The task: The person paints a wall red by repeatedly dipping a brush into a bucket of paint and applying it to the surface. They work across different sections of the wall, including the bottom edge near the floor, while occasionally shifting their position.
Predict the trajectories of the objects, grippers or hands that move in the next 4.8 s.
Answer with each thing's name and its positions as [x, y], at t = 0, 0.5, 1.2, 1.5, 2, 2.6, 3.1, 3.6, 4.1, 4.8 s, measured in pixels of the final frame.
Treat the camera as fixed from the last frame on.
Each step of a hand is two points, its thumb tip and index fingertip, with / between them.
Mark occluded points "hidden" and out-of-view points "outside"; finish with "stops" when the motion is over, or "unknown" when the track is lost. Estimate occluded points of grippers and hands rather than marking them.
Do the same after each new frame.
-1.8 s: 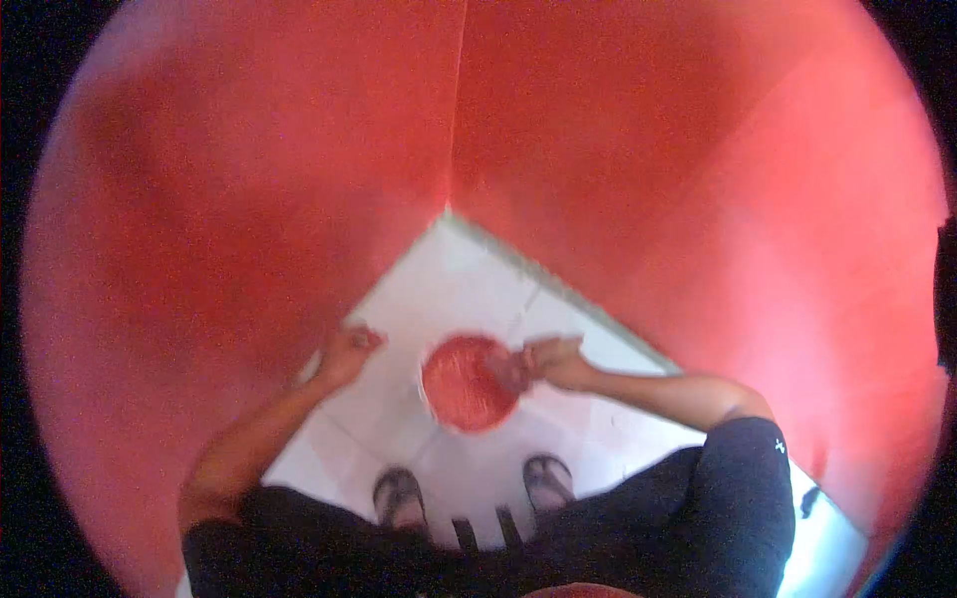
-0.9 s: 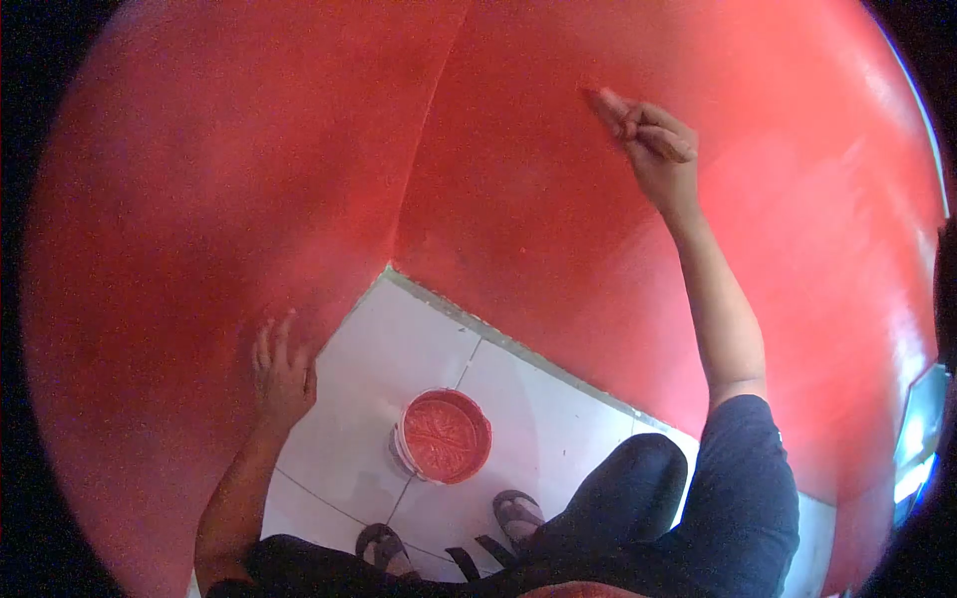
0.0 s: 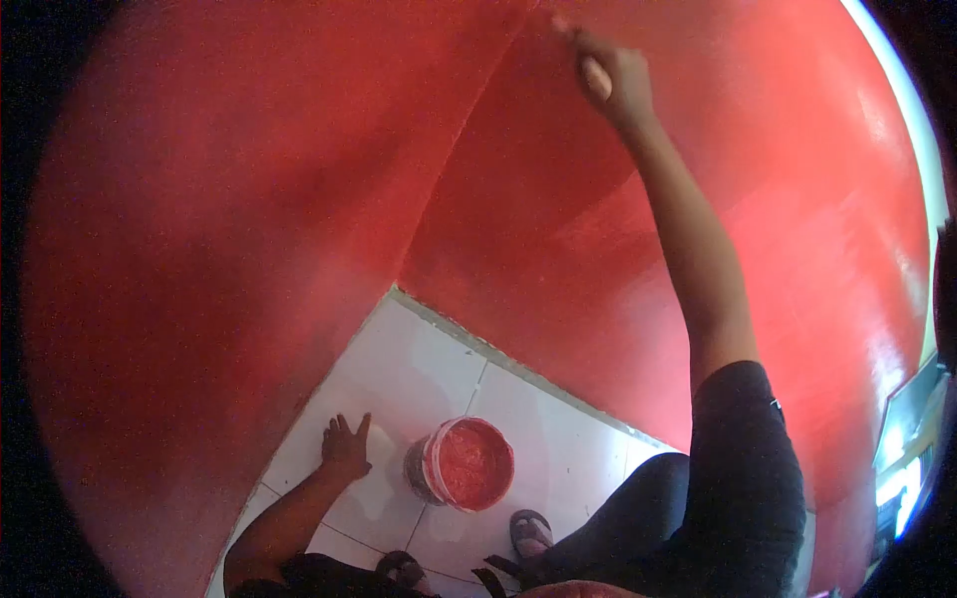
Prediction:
paintbrush with wooden handle: [583, 57] [488, 125] [473, 159] outside [487, 159] [596, 33] [460, 206] [454, 206] [606, 13] [613, 16]
left hand: [371, 467]/[365, 416] [387, 479]/[377, 419] [392, 487]/[382, 423] stops
right hand: [567, 67]/[568, 58] [494, 134]/[493, 131] [482, 148]/[475, 139] outside [520, 160]/[487, 143] [593, 25]/[581, 14] [500, 188]/[454, 179] [474, 185]/[459, 176] [591, 5]/[598, 12] [589, 5]/[599, 10]

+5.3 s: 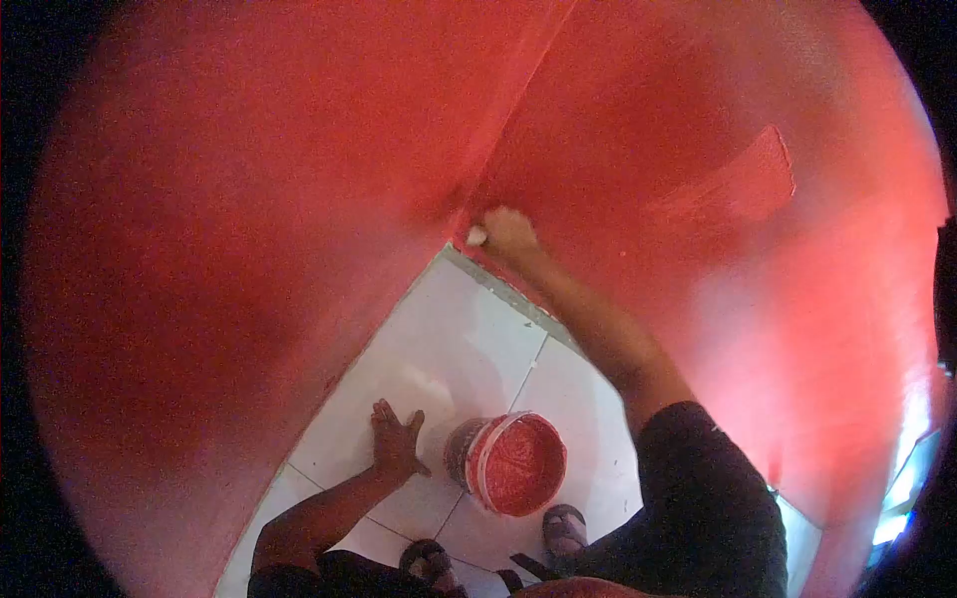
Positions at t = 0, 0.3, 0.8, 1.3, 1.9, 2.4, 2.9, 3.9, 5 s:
paintbrush with wooden handle: [476, 230] [502, 242] [545, 261] [895, 208] [839, 198] [674, 251] [908, 230] [849, 225] [620, 368]

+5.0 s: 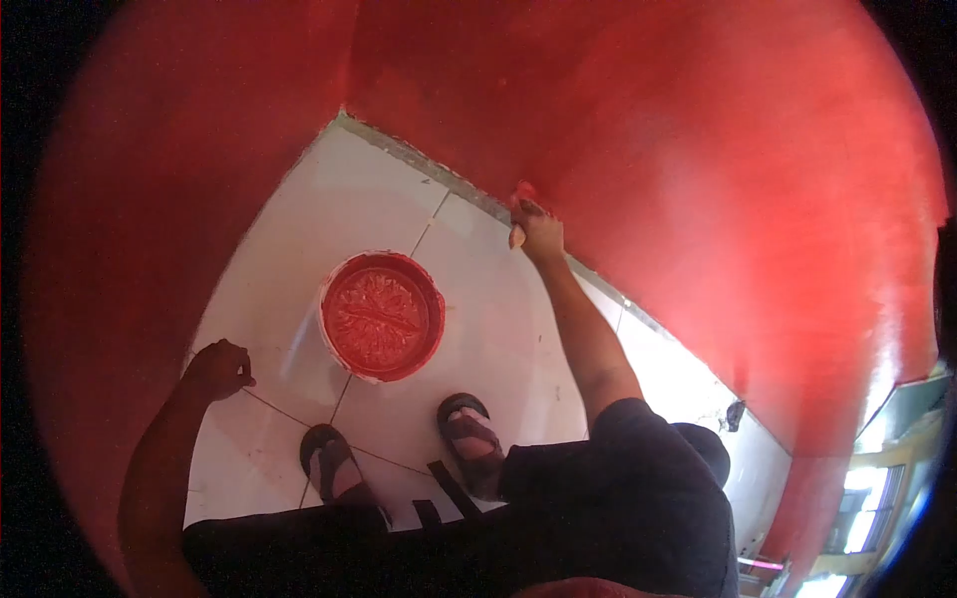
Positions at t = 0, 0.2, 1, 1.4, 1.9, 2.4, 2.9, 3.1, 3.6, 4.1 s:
paintbrush with wooden handle: [522, 214] [638, 96] [599, 167] hidden [513, 130] hidden hidden hidden [474, 105] hidden
left hand: [251, 386]/[241, 377] [246, 386]/[240, 380] [277, 378]/[256, 364] [298, 351]/[285, 338] [280, 363]/[271, 335] [298, 355]/[310, 289] [295, 349]/[308, 284] [295, 348]/[304, 282] [294, 347]/[300, 280] [298, 316]/[306, 275]
right hand: [524, 214]/[519, 195] [636, 84]/[643, 97] [599, 172]/[598, 169] unknown

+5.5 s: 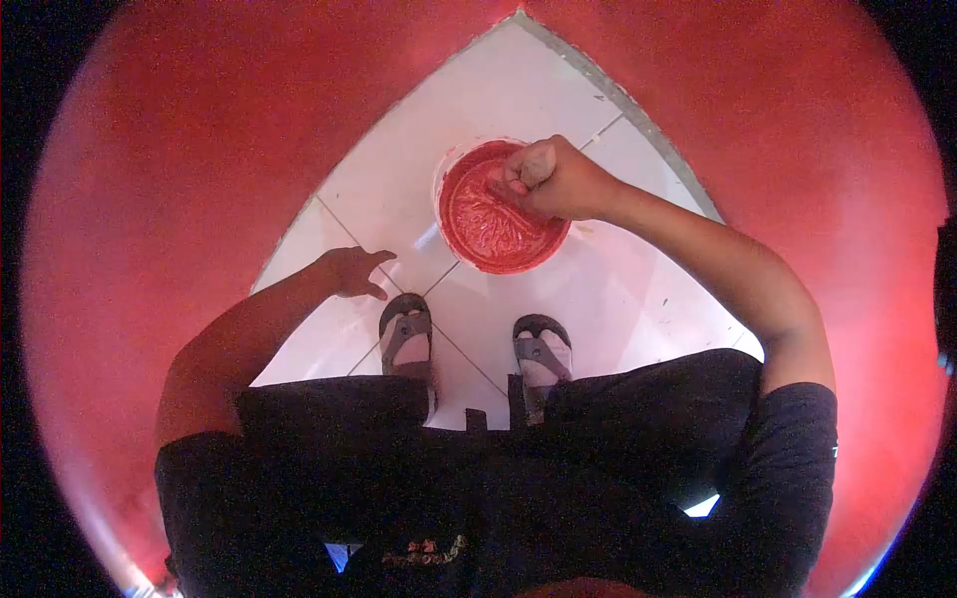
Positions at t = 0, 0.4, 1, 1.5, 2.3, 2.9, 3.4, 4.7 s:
paintbrush with wooden handle: [517, 179] [523, 187] [569, 184] [569, 186] [541, 195] [540, 238] [530, 230] [495, 200]
bucket of red paint: [501, 206] [501, 206] [501, 206] [502, 205] [459, 194] [468, 180] [468, 180] [462, 163]
left hand: [386, 302]/[392, 253] [377, 313]/[378, 266] [381, 293]/[385, 246] [472, 152]/[466, 164] [482, 136]/[487, 133] [221, 401]/[208, 184] [257, 253]/[265, 121] [411, 106]/[425, 90]
right hand: [507, 186]/[518, 188] [504, 195]/[524, 200] [566, 203]/[584, 193] [559, 196]/[582, 188] [557, 194]/[566, 192] [571, 236]/[555, 222] [550, 230]/[542, 220] [487, 204]/[506, 233]

